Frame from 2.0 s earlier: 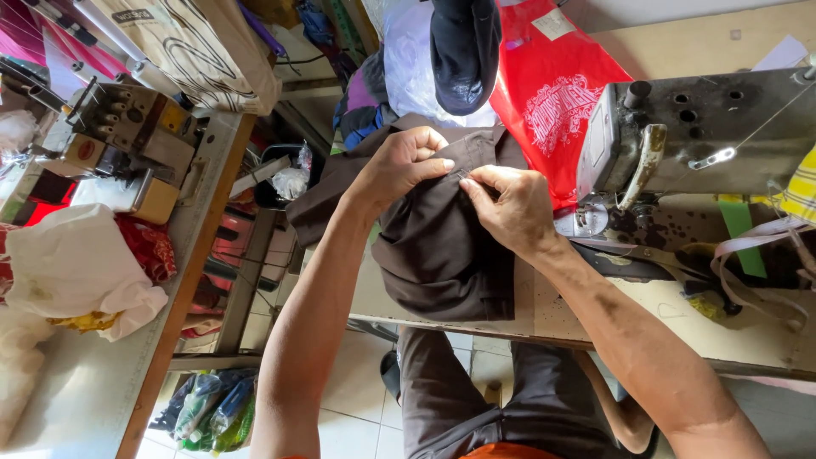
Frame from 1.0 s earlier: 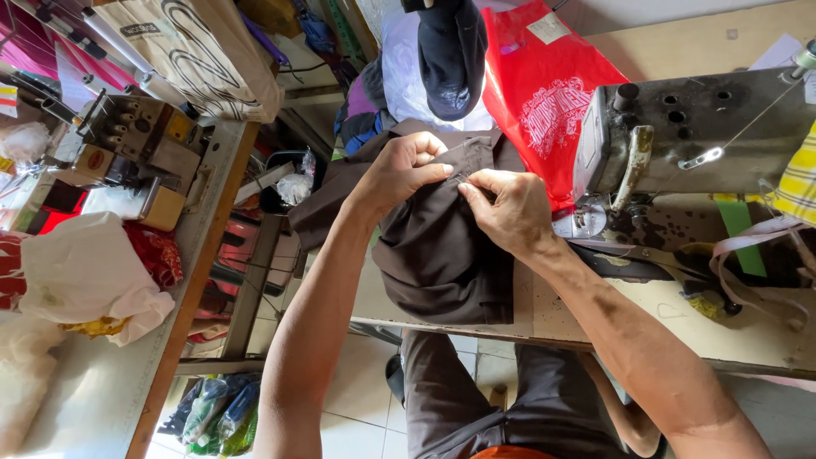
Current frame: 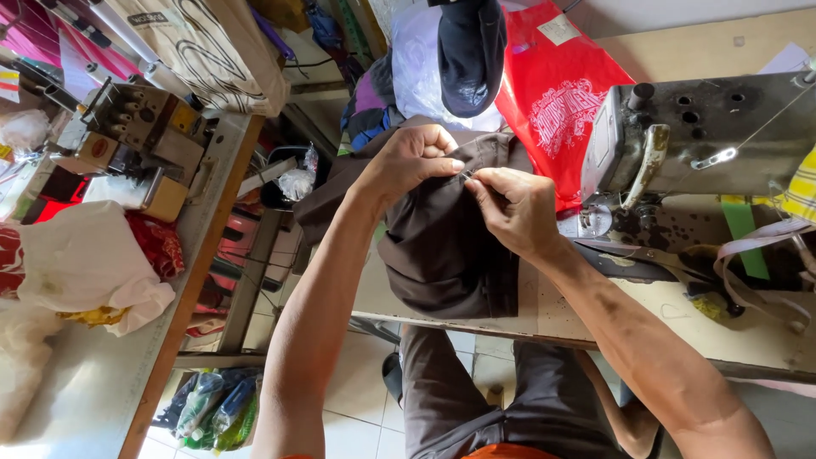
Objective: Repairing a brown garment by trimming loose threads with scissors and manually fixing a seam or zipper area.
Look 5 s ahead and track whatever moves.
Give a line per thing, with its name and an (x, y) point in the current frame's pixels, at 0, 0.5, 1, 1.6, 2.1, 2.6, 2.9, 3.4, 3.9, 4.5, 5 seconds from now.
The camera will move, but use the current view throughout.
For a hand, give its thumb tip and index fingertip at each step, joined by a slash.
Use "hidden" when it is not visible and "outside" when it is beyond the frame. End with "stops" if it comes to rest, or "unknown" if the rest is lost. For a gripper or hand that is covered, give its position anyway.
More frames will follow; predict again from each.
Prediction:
left hand: (461, 171)/(458, 160) (437, 165)/(437, 158) (455, 167)/(450, 165) stops

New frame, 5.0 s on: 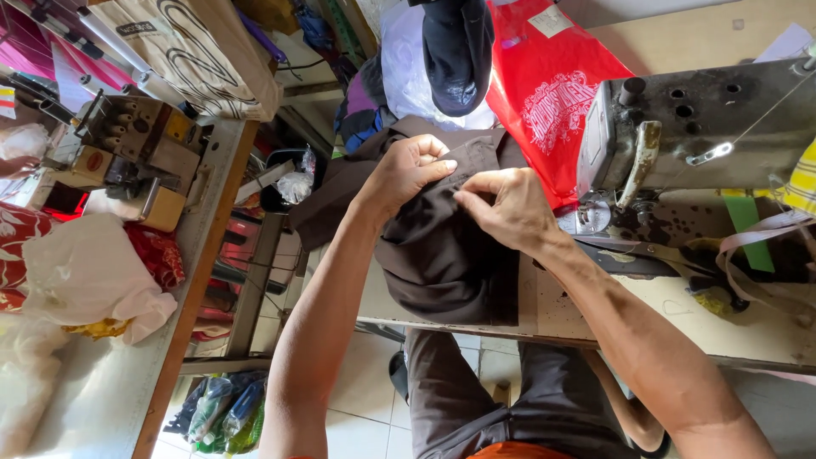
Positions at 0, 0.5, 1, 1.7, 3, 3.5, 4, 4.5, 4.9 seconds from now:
brown garment: (433, 238) (434, 238) (436, 235) (446, 223) (433, 228) (435, 226) (432, 220) (429, 220) (440, 217)
small thread scissors: (459, 191) (471, 177) (507, 177) hidden hidden hidden (467, 198) (458, 188) (491, 172)
left hand: (448, 170)/(444, 166) (448, 167)/(443, 165) (449, 164)/(446, 161) (443, 172)/(431, 166) (430, 217)/(450, 190) (409, 197)/(396, 226) (432, 169)/(390, 159) (431, 174)/(395, 159) (434, 175)/(410, 163)
right hand: (462, 194)/(458, 199) (476, 180)/(469, 184) (470, 172)/(484, 173) (491, 150)/(513, 151) (457, 187)/(460, 151) (459, 184)/(469, 176) (455, 199)/(466, 195) (448, 188)/(442, 167) (490, 174)/(480, 174)

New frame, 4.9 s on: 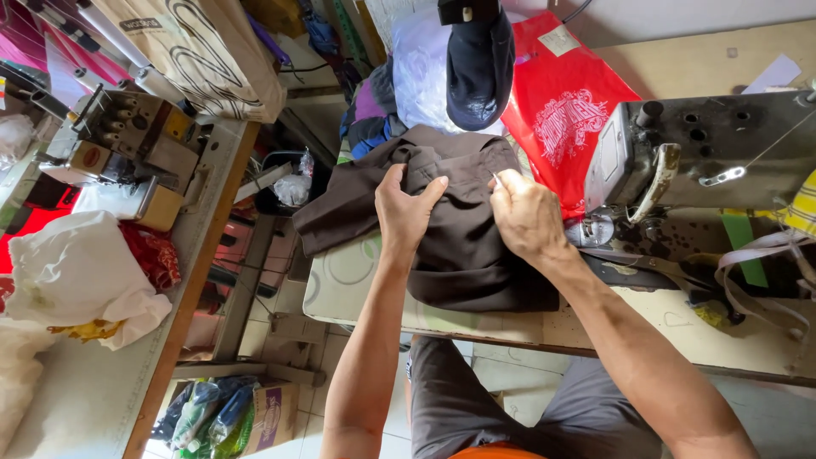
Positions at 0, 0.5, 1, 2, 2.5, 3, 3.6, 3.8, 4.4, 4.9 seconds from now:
small thread scissors: (500, 182) (460, 187) (462, 190) (460, 189) (470, 187) (466, 196) (464, 197) (463, 194) (487, 216) (471, 216)
left hand: (445, 183)/(421, 171) (437, 178)/(425, 179) (440, 179)/(428, 182) (443, 182)/(432, 190) (441, 184)/(429, 188) (438, 183)/(429, 189) (438, 183)/(427, 191) (439, 185)/(428, 192) (435, 187)/(403, 180) (452, 168)/(435, 161)
right hand: (499, 184)/(489, 184) (463, 192)/(456, 195) (465, 195)/(461, 205) (463, 193)/(467, 199) (477, 183)/(474, 195) (472, 199)/(471, 199) (469, 204)/(470, 203) (468, 200)/(470, 200) (492, 173)/(491, 177) (465, 209)/(460, 206)

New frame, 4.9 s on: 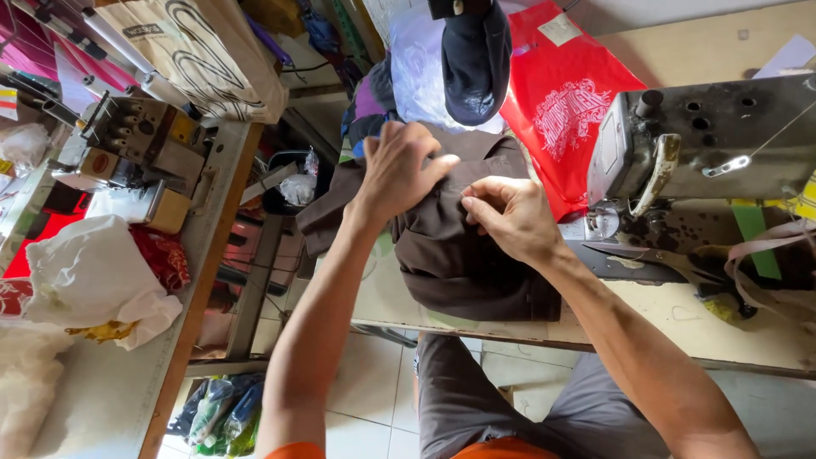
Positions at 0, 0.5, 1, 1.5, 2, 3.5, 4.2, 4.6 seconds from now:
small thread scissors: (473, 212) (468, 194) (466, 193) (464, 193) (465, 192) (502, 172) (476, 197) (473, 197)
left hand: (453, 164)/(435, 157) (464, 168)/(450, 173) (463, 172)/(453, 172) (460, 173)/(449, 174) (461, 173)/(451, 174) (458, 184)/(452, 170) (463, 184)/(465, 167) (464, 183)/(464, 164)
right hand: (467, 204)/(461, 202) (473, 197)/(468, 194) (469, 199)/(465, 196) (470, 198)/(466, 196) (470, 197)/(467, 195) (503, 165)/(493, 171) (480, 202)/(478, 198) (481, 202)/(477, 199)

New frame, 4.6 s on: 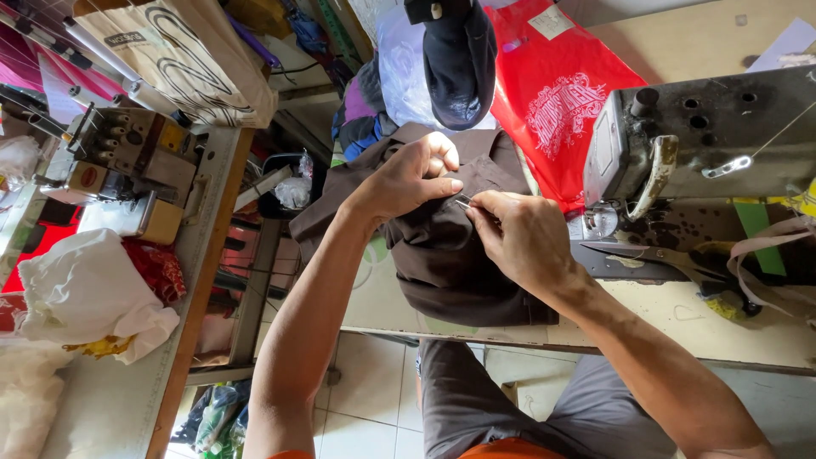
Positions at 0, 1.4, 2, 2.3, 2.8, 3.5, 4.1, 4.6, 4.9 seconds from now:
small thread scissors: (467, 204) (474, 209) (489, 199) (478, 208) (472, 206) stops
right hand: (475, 209)/(471, 206) (476, 213)/(474, 211) (490, 203)/(493, 206) (482, 213)/(482, 211) (480, 214)/(476, 211) stops

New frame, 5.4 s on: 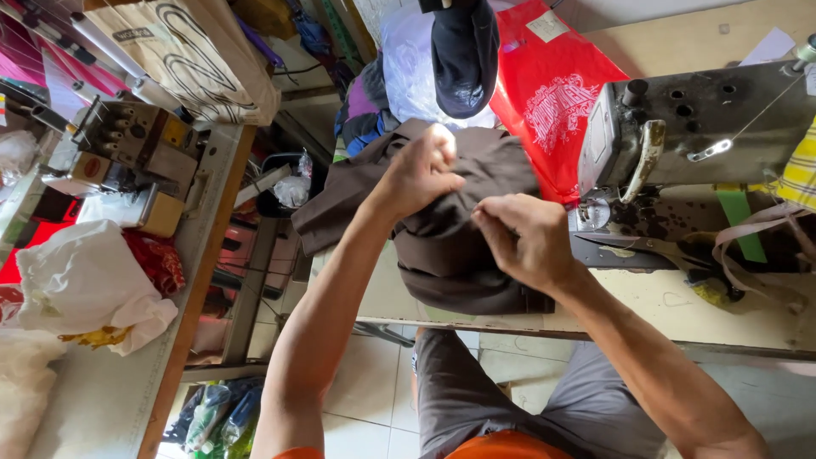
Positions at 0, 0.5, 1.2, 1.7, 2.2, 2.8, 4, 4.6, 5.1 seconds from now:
brown garment: (442, 226) (448, 227) (440, 221) (451, 219) (448, 222) (433, 203) (425, 201) stops
small thread scissors: (478, 209) (529, 194) (545, 234) (486, 264) (476, 254) (463, 241) (478, 183) (480, 184) (496, 187)
left hand: (463, 185)/(452, 159) (440, 199)/(444, 164) (424, 176)/(426, 180) (439, 211)/(418, 192) (451, 200)/(424, 195) (449, 171)/(422, 173) (465, 178)/(443, 183) (471, 178)/(444, 180) (466, 185)/(443, 184)
right hand: (476, 212)/(474, 215) (475, 174)/(487, 171) (473, 242)/(462, 232) (474, 265)/(468, 250) (488, 244)/(479, 240) (454, 217)/(446, 226) (482, 185)/(476, 189) (480, 189)/(472, 191) (493, 185)/(485, 193)

